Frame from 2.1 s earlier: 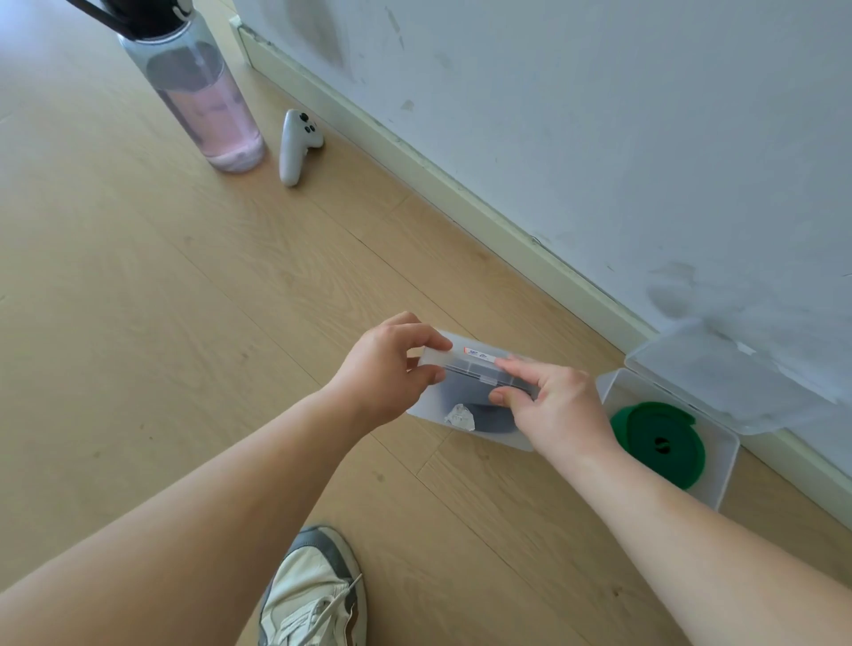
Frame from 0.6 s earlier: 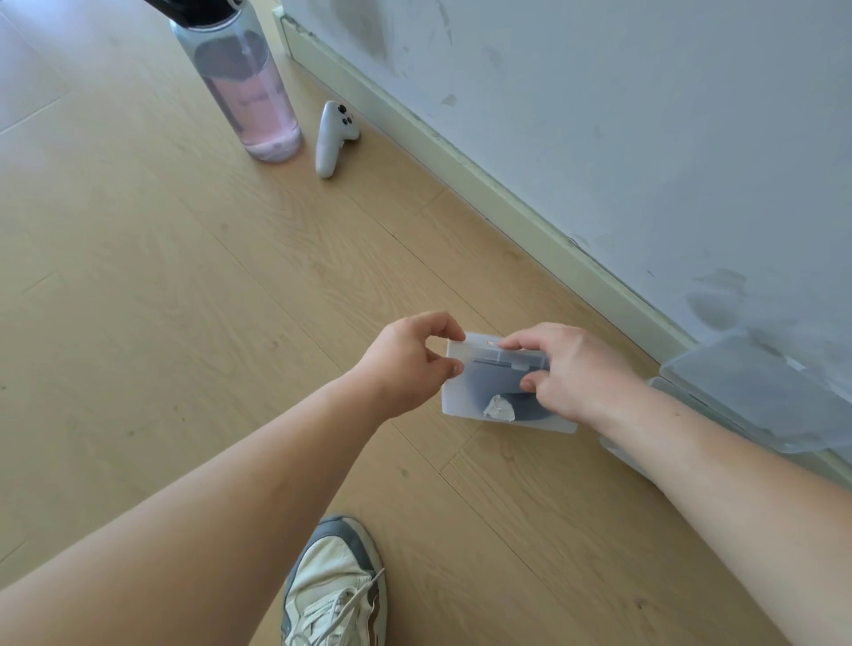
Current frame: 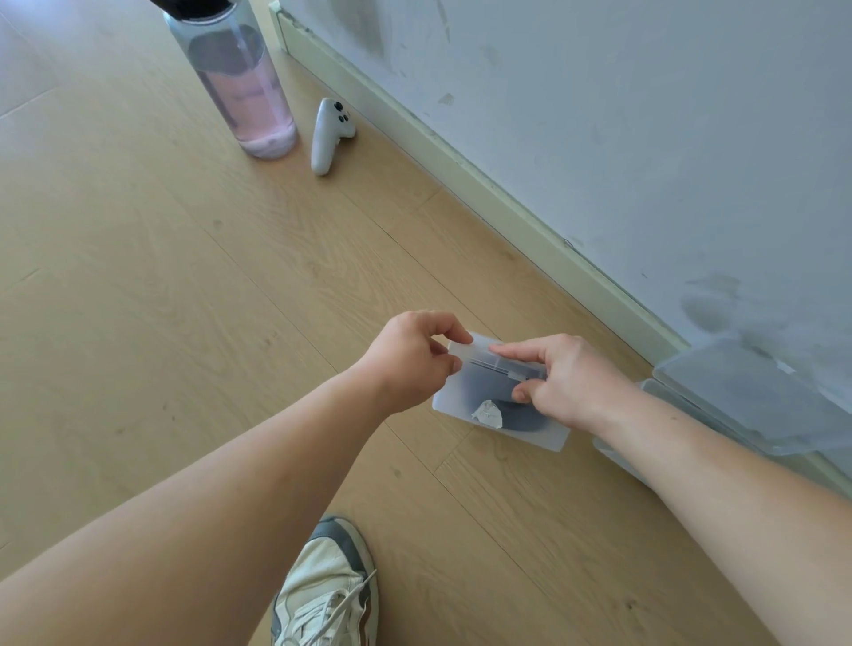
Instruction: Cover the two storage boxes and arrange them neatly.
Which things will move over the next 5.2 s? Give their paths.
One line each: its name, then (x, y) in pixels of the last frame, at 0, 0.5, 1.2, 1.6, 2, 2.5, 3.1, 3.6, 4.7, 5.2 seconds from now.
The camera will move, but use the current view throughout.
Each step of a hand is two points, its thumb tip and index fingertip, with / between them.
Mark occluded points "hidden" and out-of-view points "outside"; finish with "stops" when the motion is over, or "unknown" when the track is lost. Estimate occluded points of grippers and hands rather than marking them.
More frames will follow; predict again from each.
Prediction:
translucent storage box with black band: (501, 390) (507, 393) (518, 390) (521, 388) (519, 386) (502, 380) (498, 385) (499, 386) (529, 348) (553, 310)
left hand: (455, 356)/(467, 342) (500, 389)/(515, 353) (500, 392)/(516, 351) (503, 392)/(509, 353) (499, 386)/(503, 355) (451, 356)/(462, 326) (453, 366)/(455, 344) (460, 360)/(460, 339) (508, 350)/(504, 335) (548, 308)/(545, 302)
right hand: (513, 388)/(488, 344) (520, 384)/(524, 354) (559, 388)/(560, 357) (555, 384)/(559, 354) (537, 395)/(532, 355) (523, 381)/(535, 361) (526, 384)/(484, 337) (526, 384)/(491, 337) (542, 373)/(536, 348) (575, 342)/(585, 304)

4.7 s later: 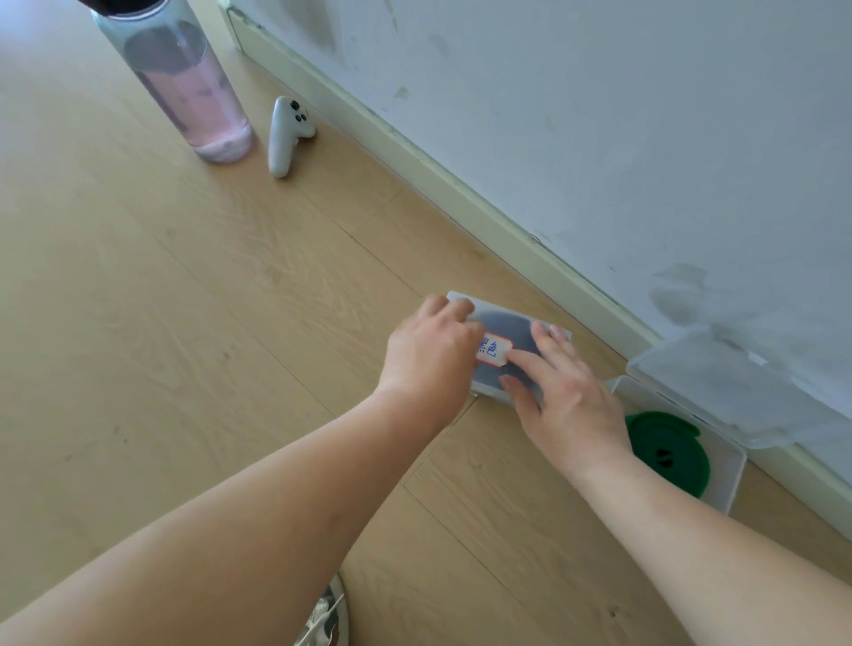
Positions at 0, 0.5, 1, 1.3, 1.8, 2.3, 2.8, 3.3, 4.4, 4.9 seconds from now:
translucent storage box with black band: (498, 350) (522, 309) (523, 298) stops
translucent storage box with green band: (672, 442) (672, 442) (667, 447) (669, 445) (650, 446) (647, 446) (653, 431) (652, 428) (649, 425) (642, 431)
left hand: (475, 354)/(470, 338) (515, 308)/(513, 302) (614, 322)/(602, 307) (684, 371)/(655, 340) (653, 458)/(654, 431) (706, 471)/(674, 415) (679, 434)/(692, 398) (698, 421)/(697, 396) (692, 418)/(675, 386) (667, 430)/(639, 369)
right hand: (510, 377)/(505, 350) (545, 342)/(555, 302) (646, 326)/(638, 302) (751, 385)/(755, 346) (697, 477)/(698, 443) (711, 491)/(708, 449) (712, 444)/(713, 406) (701, 445)/(702, 407) (691, 439)/(689, 402) (696, 457)/(683, 419)

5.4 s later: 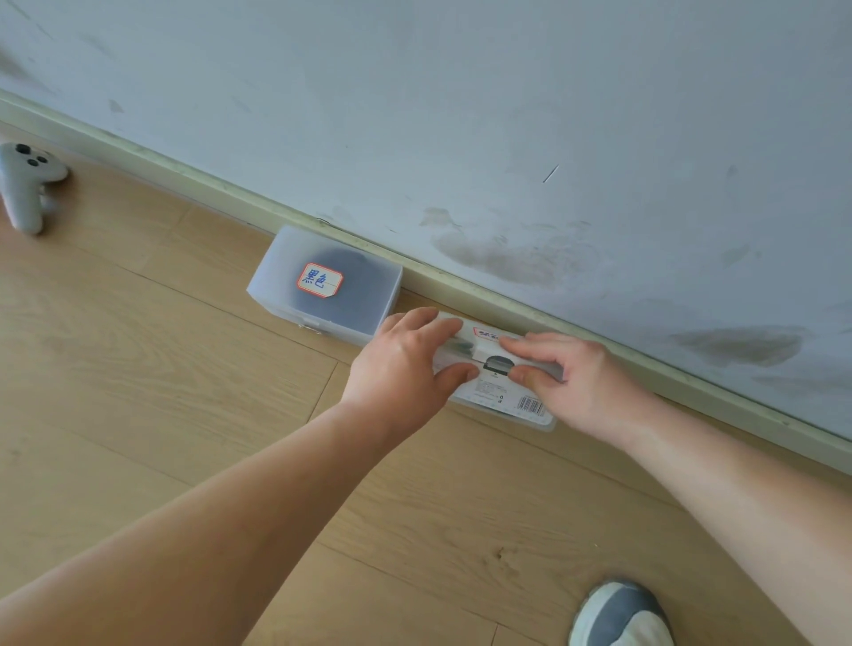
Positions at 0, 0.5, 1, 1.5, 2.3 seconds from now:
translucent storage box with green band: (493, 372) (502, 369) (497, 363) (482, 391) (474, 390)
left hand: (475, 363)/(459, 316) (485, 384)/(496, 329) (484, 383)/(498, 315) (461, 389)/(454, 367) (452, 409)/(444, 395)
right hand: (511, 370)/(498, 342) (513, 390)/(510, 339) (507, 413)/(508, 332) (494, 417)/(497, 400) (476, 432)/(480, 392)

